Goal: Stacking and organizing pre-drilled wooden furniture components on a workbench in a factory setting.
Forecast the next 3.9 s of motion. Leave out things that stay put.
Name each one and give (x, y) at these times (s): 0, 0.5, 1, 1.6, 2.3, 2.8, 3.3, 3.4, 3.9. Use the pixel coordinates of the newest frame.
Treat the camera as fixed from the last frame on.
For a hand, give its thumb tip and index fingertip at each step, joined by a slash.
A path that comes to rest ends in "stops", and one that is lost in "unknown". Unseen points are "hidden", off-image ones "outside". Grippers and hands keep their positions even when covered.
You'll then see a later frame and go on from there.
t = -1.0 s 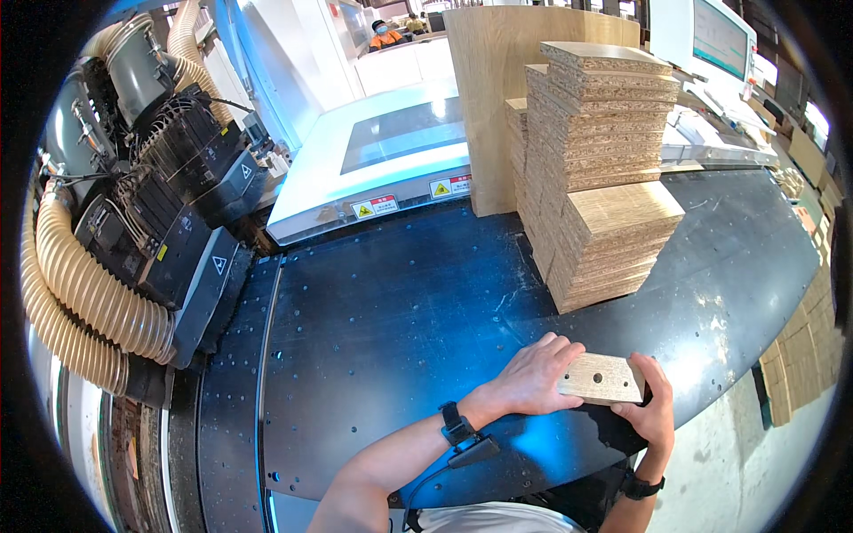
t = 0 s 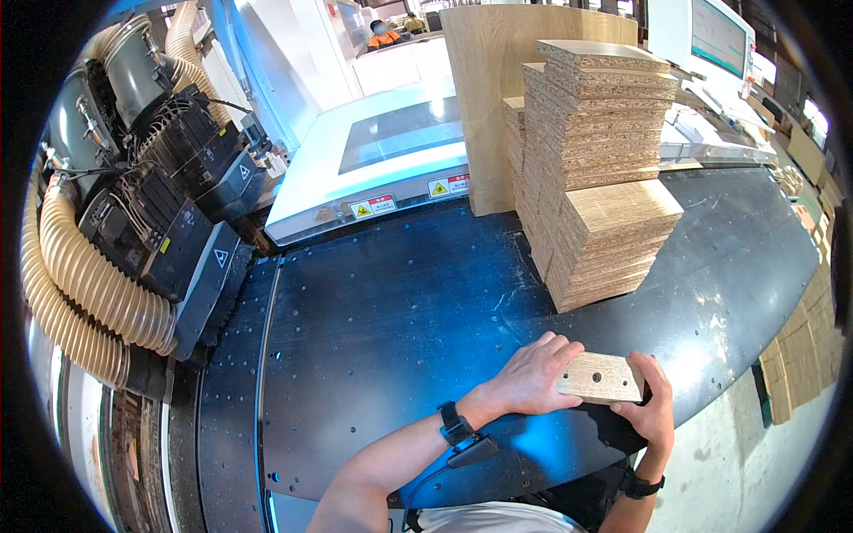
small wooden board with drilled holes: hidden hidden hidden hidden hidden (391, 221) (387, 223) (388, 223) (438, 276)
left hand: (572, 400)/(581, 350) (572, 400)/(580, 349) (572, 400)/(581, 349) (572, 400)/(580, 350) (572, 400)/(580, 349) (542, 338)/(539, 307) (400, 240)/(390, 224) (399, 241)/(391, 227) (417, 299)/(415, 268)

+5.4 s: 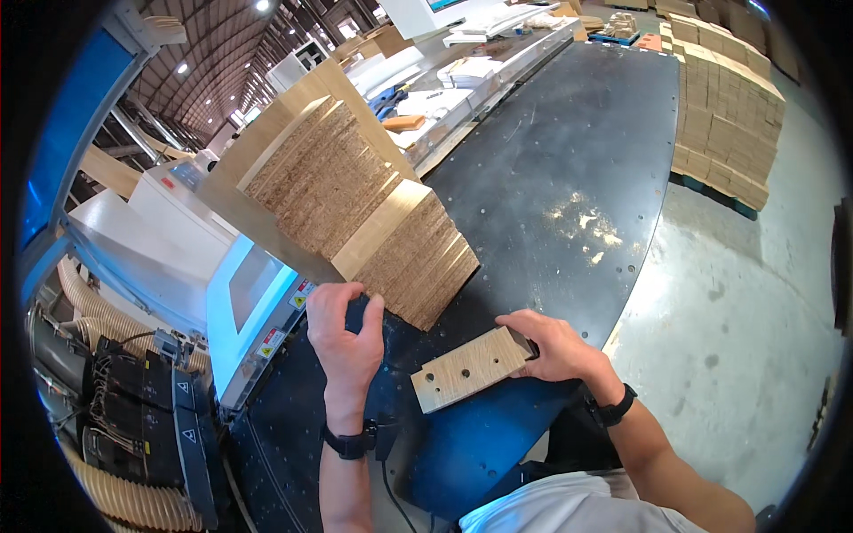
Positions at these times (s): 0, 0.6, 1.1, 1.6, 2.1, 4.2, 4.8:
stack of small drilled wooden boards: (473, 378) (475, 374) (490, 363) (503, 358) (515, 354) (527, 343) (524, 340)
small wooden board with drilled holes: (469, 368) (467, 369) (453, 377) (456, 370) (464, 364) (472, 358) (468, 357)
small plain wooden board: (381, 229) (381, 238) (314, 384) (273, 414) (256, 407) (230, 416) (234, 422)
left hand: (375, 308)/(357, 283) (372, 286)/(346, 260) (324, 414)/(304, 398) (295, 428)/(286, 418) (284, 407)/(276, 403) (274, 399)/(259, 405) (274, 398)/(259, 404)
right hand: (516, 372)/(500, 318) (518, 370)/(502, 319) (528, 366)/(513, 315) (539, 362)/(526, 309) (546, 362)/(539, 307) (548, 351)/(551, 289) (544, 351)/(545, 292)

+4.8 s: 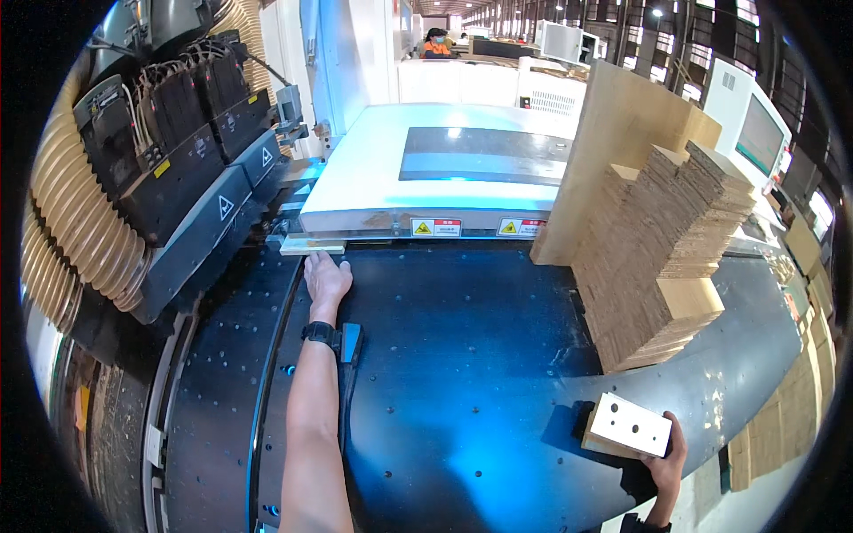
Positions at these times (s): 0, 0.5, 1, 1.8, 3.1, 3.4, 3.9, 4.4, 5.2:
stack of small drilled wooden boards: (624, 434) (603, 440) (619, 436) (640, 440) (637, 434) (632, 432) (631, 431) (641, 436) (655, 441)
small wooden board with drilled holes: (632, 425) (609, 424) (616, 421) (646, 409) (715, 390) (714, 383) (707, 389) (729, 402) hidden
left hand: (344, 263)/(320, 252) (350, 285)/(347, 274) (590, 438)/(606, 392) (620, 426)/(651, 381) (611, 429)/(627, 404) (608, 429)/(620, 404) (608, 429)/(616, 406) (615, 426)/(631, 404) (629, 424)/(647, 403)
right hand: (636, 454)/(665, 415) (624, 453)/(655, 413) (623, 450)/(651, 408) (626, 456)/(651, 416) (714, 407)/(719, 403) (710, 408)/(717, 400) (712, 415)/(720, 407) (739, 431)/(737, 423) unknown

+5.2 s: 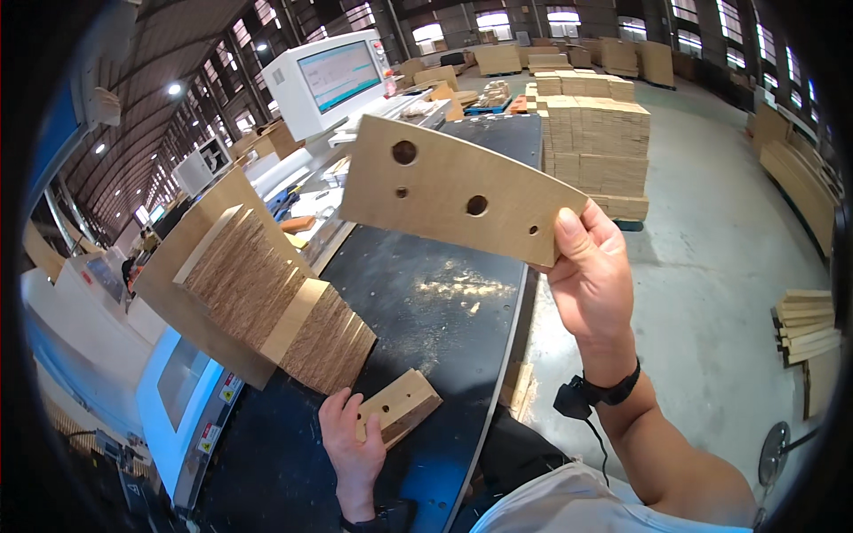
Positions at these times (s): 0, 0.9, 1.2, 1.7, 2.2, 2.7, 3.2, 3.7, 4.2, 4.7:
small wooden board with drilled holes: (464, 191) (407, 214) (400, 236) (380, 352) (373, 397) (375, 402) (389, 402) (393, 403) stops
left hand: (373, 419)/(359, 399) (362, 420)/(349, 400) (357, 422)/(343, 400) (339, 442)/(274, 401) (346, 445)/(296, 405) (363, 448)/(324, 402) (380, 443)/(350, 406) (387, 450)/(353, 406) (390, 454)/(357, 409) (391, 454)/(360, 413)
right hand: (567, 213)/(546, 193) (549, 215)/(505, 185) (523, 233)/(488, 205) (449, 320)/(428, 306) (431, 354)/(419, 349) (411, 363)/(405, 363) (430, 388)/(421, 359) (439, 411)/(414, 358) stops

